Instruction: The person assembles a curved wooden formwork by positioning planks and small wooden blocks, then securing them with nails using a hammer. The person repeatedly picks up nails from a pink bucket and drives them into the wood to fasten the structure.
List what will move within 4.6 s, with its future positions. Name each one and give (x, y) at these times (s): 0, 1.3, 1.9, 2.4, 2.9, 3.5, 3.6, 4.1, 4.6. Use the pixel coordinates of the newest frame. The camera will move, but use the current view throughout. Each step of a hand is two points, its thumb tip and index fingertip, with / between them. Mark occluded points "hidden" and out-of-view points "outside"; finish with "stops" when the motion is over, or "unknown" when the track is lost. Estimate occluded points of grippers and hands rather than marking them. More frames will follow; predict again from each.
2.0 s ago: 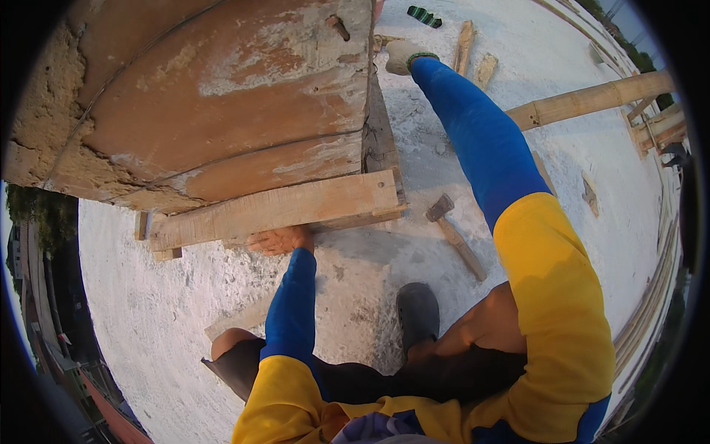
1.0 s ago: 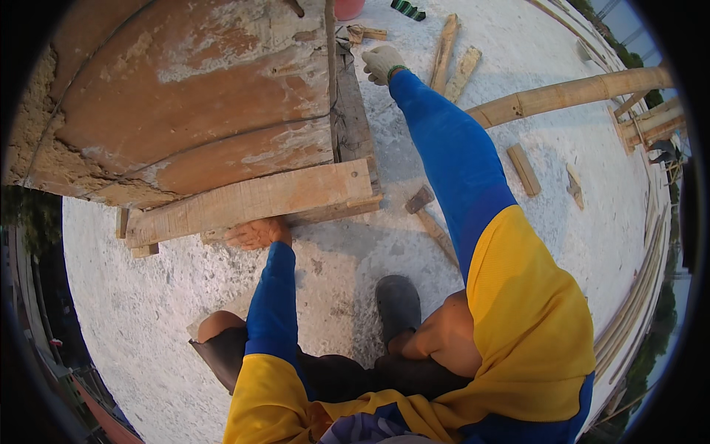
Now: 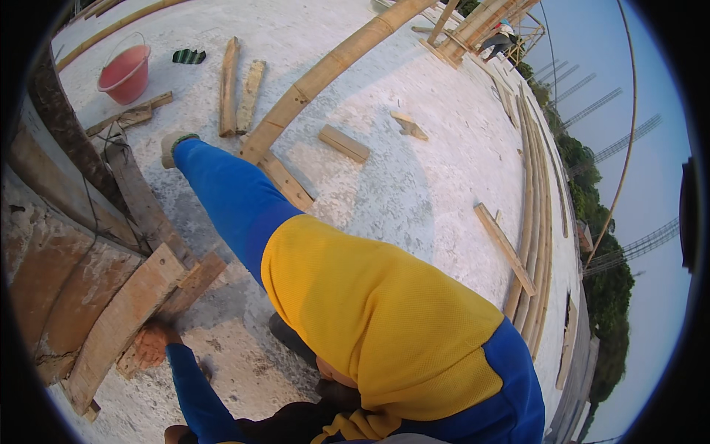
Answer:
pink plastic bucket of nails: (124, 75) (124, 75) (124, 75) (124, 75) (124, 75) (135, 86) (140, 80) (174, 106) (183, 116)
left hand: (130, 337)/(135, 360) (135, 338)/(134, 363) (232, 188)/(211, 181) (222, 183)/(195, 184) (229, 188)/(202, 190) stops
right hand: (165, 162)/(169, 153) (205, 128)/(208, 116) (191, 118)/(192, 104) (170, 103)/(169, 91) (127, 80)/(128, 75) (131, 71)/(133, 74) (144, 69)/(145, 72) (216, 116)/(212, 119) (180, 127)/(177, 132)

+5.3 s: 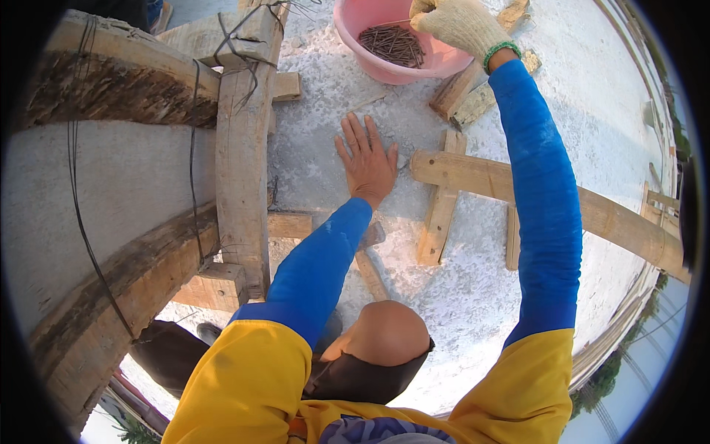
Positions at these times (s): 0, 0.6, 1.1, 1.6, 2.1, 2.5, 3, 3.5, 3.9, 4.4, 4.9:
wooden-handled hatchet hammer: (369, 270) (369, 270) (369, 270) (378, 261) (377, 261) (272, 290) (218, 318) (214, 279) (218, 267) (217, 258) (172, 232)
metal nail: (394, 22) (407, 210) (258, 250) (163, 220) (160, 217) (171, 213) (168, 208) (164, 203) (164, 200) (170, 200) (172, 196)
left hand: (393, 146)/(365, 118) (392, 215)/(404, 194) (235, 246)/(259, 232) (153, 225)/(168, 212) (151, 227)/(157, 202) (153, 223)/(155, 202) (156, 214)/(160, 195) (158, 204)/(158, 190) (159, 202)/(160, 188) (165, 199)/(165, 189) (174, 197)/(165, 188)
right hand: (421, 21)/(420, 19) (427, 237)/(426, 224) (377, 283)/(392, 264) (377, 283)/(396, 267) (379, 274)/(385, 270) (278, 313)/(293, 302) (233, 346)/(251, 335) (224, 302)/(235, 292) (227, 292)/(237, 281) (225, 284)/(234, 272) (182, 253)/(187, 233)

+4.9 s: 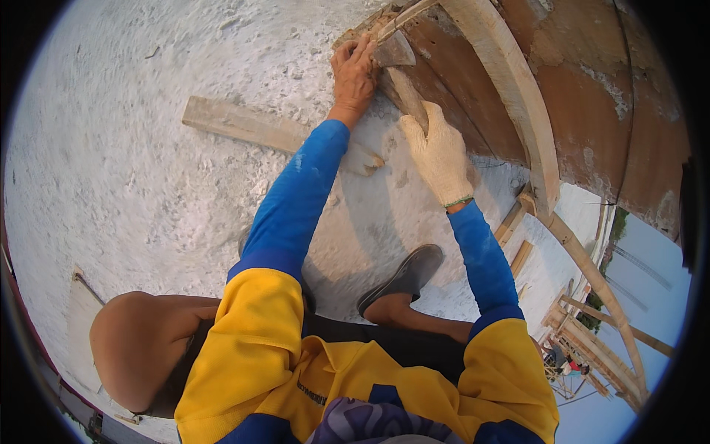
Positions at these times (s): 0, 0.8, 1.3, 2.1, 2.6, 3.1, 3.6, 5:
wooden-handled hatchet hammer: (408, 92) (410, 82) (416, 76) (422, 84) (414, 119) (406, 121) (399, 111) (402, 114)
left hand: (378, 58)/(377, 42) (382, 58)/(374, 45) (382, 58)/(375, 44) (380, 58)/(375, 42) (331, 37)/(331, 16) (339, 21)/outside (343, 28)/(342, 16) (366, 27)/(347, 2)
right hand: (406, 119)/(421, 109) (408, 109)/(424, 96) (413, 110)/(427, 96) (419, 112)/(433, 105) (415, 138)/(426, 131) (414, 141)/(425, 137) (409, 132)/(421, 131) (398, 123)/(415, 114)

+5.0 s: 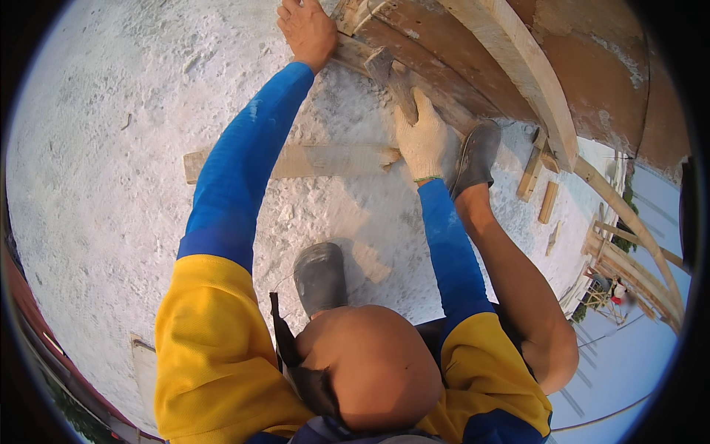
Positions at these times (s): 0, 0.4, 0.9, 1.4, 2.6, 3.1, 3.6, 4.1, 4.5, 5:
wooden-handled hatchet hammer: (402, 94) (410, 89) (412, 89) (408, 98) (399, 86) (425, 74) (473, 98) (451, 97) (480, 104) (461, 101)
left hand: (334, 14)/outside (338, 8)/outside (340, 2)/outside (336, 2)/outside (337, 3)/outside (344, 4)/outside stops
right hand: (401, 106)/(415, 91) (397, 113)/(413, 105) (397, 118)/(410, 114) (393, 124)/(406, 120) (388, 108)/(412, 117) (406, 100)/(411, 105) (428, 119)/(422, 112) (415, 110)/(414, 105) (444, 127)/(436, 108) (426, 126)/(426, 112)

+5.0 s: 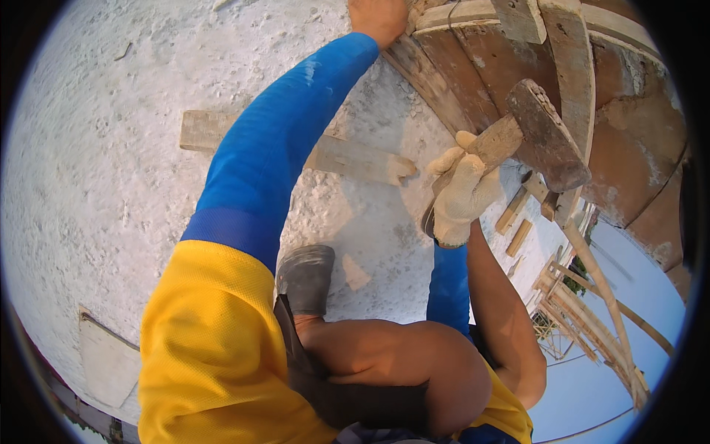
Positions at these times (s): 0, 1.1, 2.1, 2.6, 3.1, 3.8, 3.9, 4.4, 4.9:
wooden-handled hatchet hammer: (501, 140) (548, 170) (428, 118) (437, 98) (439, 91) (531, 152) (444, 101) (429, 98) (448, 100)
left hand: outside outside (396, 1)/outside outside outside (399, 5)/outside outside outside outside
right hand: (464, 153)/(461, 137) (508, 154)/(480, 127) (431, 136)/(427, 144) (423, 124)/(432, 125) (423, 117)/(438, 123) (471, 143)/(463, 136) (425, 120)/(436, 121) (421, 119)/(427, 122) (421, 128)/(422, 140)

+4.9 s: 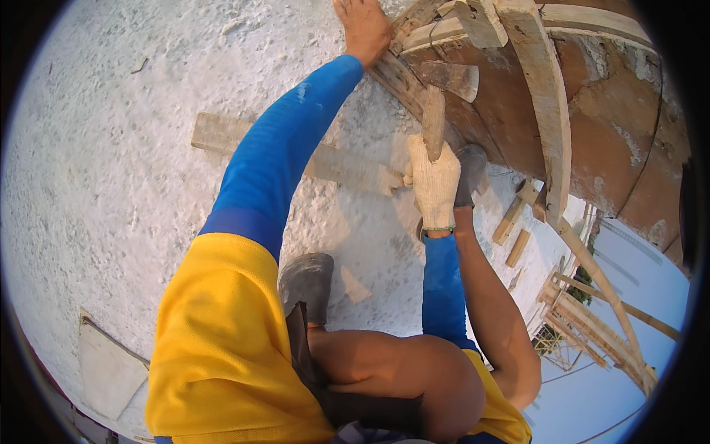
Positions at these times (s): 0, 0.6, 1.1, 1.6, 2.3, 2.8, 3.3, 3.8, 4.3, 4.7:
wooden-handled hatchet hammer: (435, 113) (435, 121) (482, 122) (504, 155) (421, 109) (433, 108) (466, 120) (484, 111) (471, 117) (430, 124)
left hand: (384, 13)/outside (378, 29)/outside (379, 25)/outside (377, 27)/outside (380, 28)/outside (379, 23)/outside (382, 31)/outside (380, 27)/outside stops
right hand: (411, 141)/(413, 153) (415, 148)/(420, 152) (440, 143)/(436, 145) (446, 146)/(442, 145) (415, 144)/(418, 150) (419, 137)/(427, 144) (435, 145)/(439, 140) (439, 136)/(440, 135) (446, 133)/(445, 133) (424, 161)/(425, 163)

